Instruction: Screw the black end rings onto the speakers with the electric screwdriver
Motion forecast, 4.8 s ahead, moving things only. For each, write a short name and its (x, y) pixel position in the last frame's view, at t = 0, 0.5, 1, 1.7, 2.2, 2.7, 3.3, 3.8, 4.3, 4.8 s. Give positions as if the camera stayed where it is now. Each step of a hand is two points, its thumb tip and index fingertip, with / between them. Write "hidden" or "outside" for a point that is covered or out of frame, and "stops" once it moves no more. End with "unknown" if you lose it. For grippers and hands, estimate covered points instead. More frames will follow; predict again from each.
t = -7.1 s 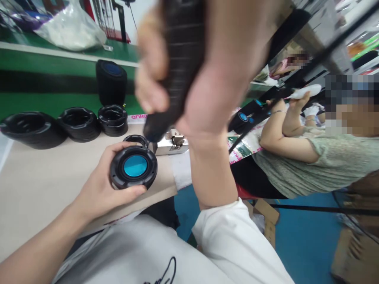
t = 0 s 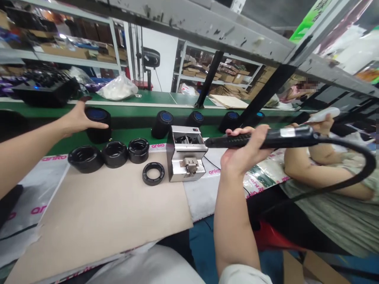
black electric screwdriver: (261, 139) (246, 146) (150, 169) (163, 176) (88, 193) (103, 194) (100, 184) (95, 192) (107, 181) (98, 181)
black speaker with blue end: hidden hidden (85, 205) (84, 212) (85, 211) (85, 207) (85, 202) (79, 208) (84, 204) (74, 208)
black end ring: (153, 174) (153, 174) (153, 174) (155, 169) (90, 208) (96, 204) (101, 199) (99, 203) (103, 198) (98, 203)
right hand: (280, 127)/(274, 135) (225, 134)/(225, 139) (143, 183)/(157, 164) (143, 178)/(159, 162) (91, 222)/(61, 188) (74, 241)/(92, 181) (84, 228)/(76, 175) (80, 230)/(75, 183) (77, 225)/(86, 172) (80, 223)/(70, 179)

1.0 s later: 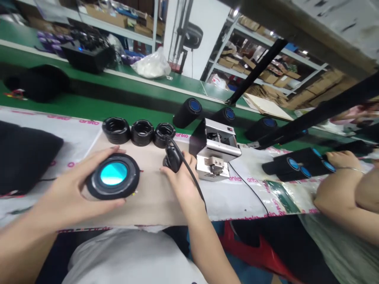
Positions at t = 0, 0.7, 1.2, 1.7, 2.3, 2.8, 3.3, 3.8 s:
black electric screwdriver: (172, 156) (187, 168) (124, 167) (135, 171) (135, 161) (128, 167) (142, 161) (133, 158)
black end ring: (168, 163) (176, 158) (117, 179) (121, 176) (125, 172) (123, 175) (127, 172) (123, 176)
left hand: (124, 196)/(114, 148) (127, 201)/(115, 157) (121, 202)/(122, 149) unknown
right hand: (163, 168)/(179, 153) (167, 165)/(183, 152) (123, 196)/(102, 155) (106, 207)/(126, 155) (115, 198)/(114, 146) (111, 199)/(111, 152) (111, 194)/(121, 145) (113, 193)/(108, 148)

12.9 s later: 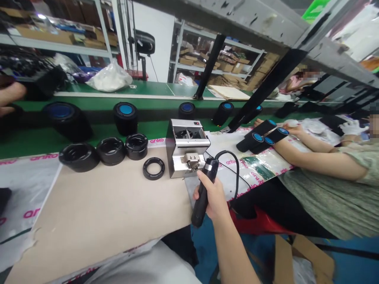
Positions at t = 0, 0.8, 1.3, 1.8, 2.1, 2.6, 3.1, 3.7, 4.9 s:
black electric screwdriver: (204, 192) (146, 171) (147, 167) (158, 182) (166, 183) (137, 210) (121, 193) (127, 184) (262, 155)
black speaker with blue end: (68, 121) (83, 168) (93, 201) (100, 205) (113, 209) (104, 202) (101, 201) (101, 201) (109, 200)
black end ring: (154, 168) hidden hidden (124, 180) (132, 178) (93, 203) (91, 205) (95, 204) (108, 201)
right hand: (197, 168)/(202, 179) (148, 184)/(150, 172) (154, 176)/(152, 169) (131, 201)/(141, 181) (134, 199)/(147, 184) (127, 217)/(113, 205) (99, 240)/(103, 185) (103, 221)/(108, 177) (273, 106)/(224, 129)

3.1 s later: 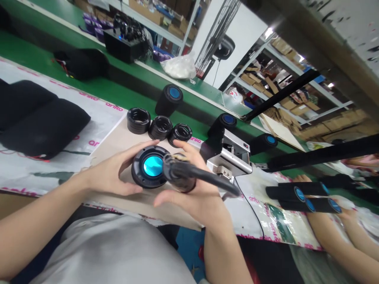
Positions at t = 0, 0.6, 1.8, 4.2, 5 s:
black electric screwdriver: (179, 171) (181, 166) (367, 227) hidden (314, 177)
black speaker with blue end: (151, 166) (152, 167) (158, 169) (189, 178) (190, 177)
black end ring: (151, 166) (152, 167) (158, 169) (190, 178) (192, 177)
left hand: (143, 189)/(157, 140) (147, 196)/(159, 139) (165, 187)/(161, 147) (192, 194)/(194, 158) (194, 200)/(193, 156)
right hand: (150, 197)/(168, 157) (153, 184)/(167, 151) outside/(316, 174) unknown

